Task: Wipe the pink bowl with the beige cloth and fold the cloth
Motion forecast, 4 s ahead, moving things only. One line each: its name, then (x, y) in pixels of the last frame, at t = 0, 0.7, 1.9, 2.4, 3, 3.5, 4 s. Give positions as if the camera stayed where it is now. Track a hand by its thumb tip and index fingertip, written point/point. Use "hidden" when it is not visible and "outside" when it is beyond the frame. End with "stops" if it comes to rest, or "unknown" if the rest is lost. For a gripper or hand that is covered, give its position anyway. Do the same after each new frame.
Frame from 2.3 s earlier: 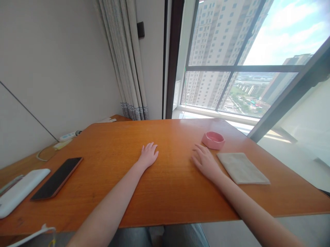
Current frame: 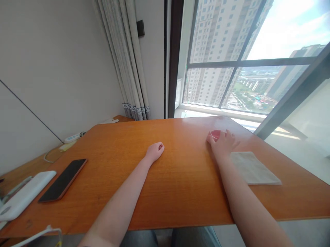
pink bowl: (217, 137) (178, 141) (107, 144) stops
beige cloth: (254, 168) (254, 168) (254, 168) (244, 166) (132, 179) (95, 172) hidden
left hand: (163, 147)/(163, 149) (178, 157)/(179, 145) (114, 150)/(109, 145) (130, 146)/(127, 137) (137, 182)/(144, 171) (99, 178)/(110, 168) unknown
right hand: (210, 135)/(216, 131) (176, 150)/(180, 151) (180, 148)/(176, 149) (248, 163)/(244, 163) (175, 171)/(167, 167) (172, 168)/(167, 160) (170, 149)/(173, 142)

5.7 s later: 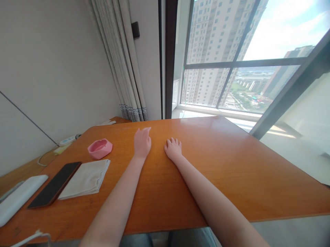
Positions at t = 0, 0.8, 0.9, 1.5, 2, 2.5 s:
pink bowl: (100, 148) (135, 140) (139, 139) (161, 145) (162, 148) (161, 148)
beige cloth: (86, 179) (86, 179) (86, 179) (86, 179) (86, 179) (107, 174)
right hand: (166, 146)/(167, 141) (174, 135)/(170, 136) (175, 135)/(171, 134) (167, 140)/(161, 139) stops

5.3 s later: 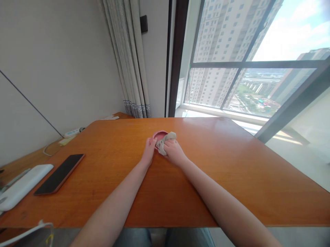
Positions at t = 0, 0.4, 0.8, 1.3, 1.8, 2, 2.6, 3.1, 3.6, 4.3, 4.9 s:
right hand: (162, 150)/(161, 149) (161, 149)/(160, 146) (162, 149)/(161, 147) (164, 146)/(163, 148) (164, 146)/(162, 146) (162, 147)/(159, 147) (163, 146)/(160, 145) (164, 148)/(159, 146) (161, 147)/(158, 147) (165, 145)/(164, 147) (168, 145)/(163, 138)

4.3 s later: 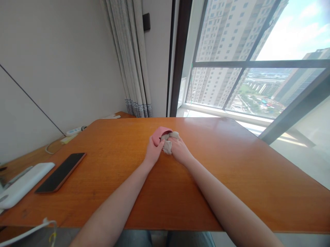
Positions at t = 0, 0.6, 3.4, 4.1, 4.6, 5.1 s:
pink bowl: (161, 134) (158, 137) (160, 140) (164, 143) (167, 146) hidden
beige cloth: (169, 141) (168, 139) (167, 138) (162, 141) (176, 132) (182, 132)
left hand: (163, 140)/(158, 137) (158, 136)/(157, 134) (160, 137)/(159, 132) (154, 136)/(158, 133) (162, 143)/(165, 139) unknown
right hand: (166, 145)/(165, 147) (170, 145)/(164, 139) (165, 144)/(165, 133) (162, 151)/(158, 142) (177, 134)/(174, 131) (174, 138)/(174, 133)

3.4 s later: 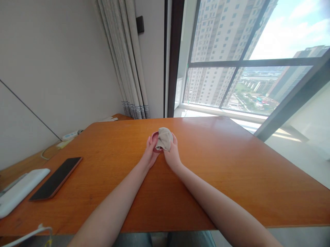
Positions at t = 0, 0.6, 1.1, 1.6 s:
pink bowl: (157, 141) (161, 145) (165, 147) hidden
beige cloth: (164, 139) (160, 143) (173, 133) (179, 132)
left hand: (157, 138)/(156, 133) (151, 137)/(155, 134) (159, 144)/(162, 140) unknown
right hand: (162, 145)/(162, 135) (160, 153)/(156, 143) (174, 135)/(171, 132) (172, 139)/(171, 134)

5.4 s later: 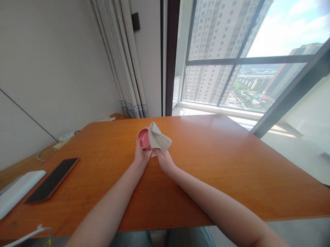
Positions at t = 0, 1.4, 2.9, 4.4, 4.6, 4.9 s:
pink bowl: (145, 139) (158, 140) (162, 143) (165, 146) (156, 144) (165, 146)
beige cloth: (159, 139) (174, 134) (174, 134) (173, 134) (169, 139) (173, 133)
left hand: (141, 137)/(145, 135) (158, 141)/(153, 136) (158, 142)/(157, 139) (159, 143)/(157, 142) (149, 141)/(151, 140) (158, 143)/(156, 143)
right hand: (155, 146)/(153, 142) (169, 137)/(167, 135) (172, 136)/(168, 137) (173, 136)/(171, 136) (168, 139)/(166, 137) (173, 136)/(171, 135)

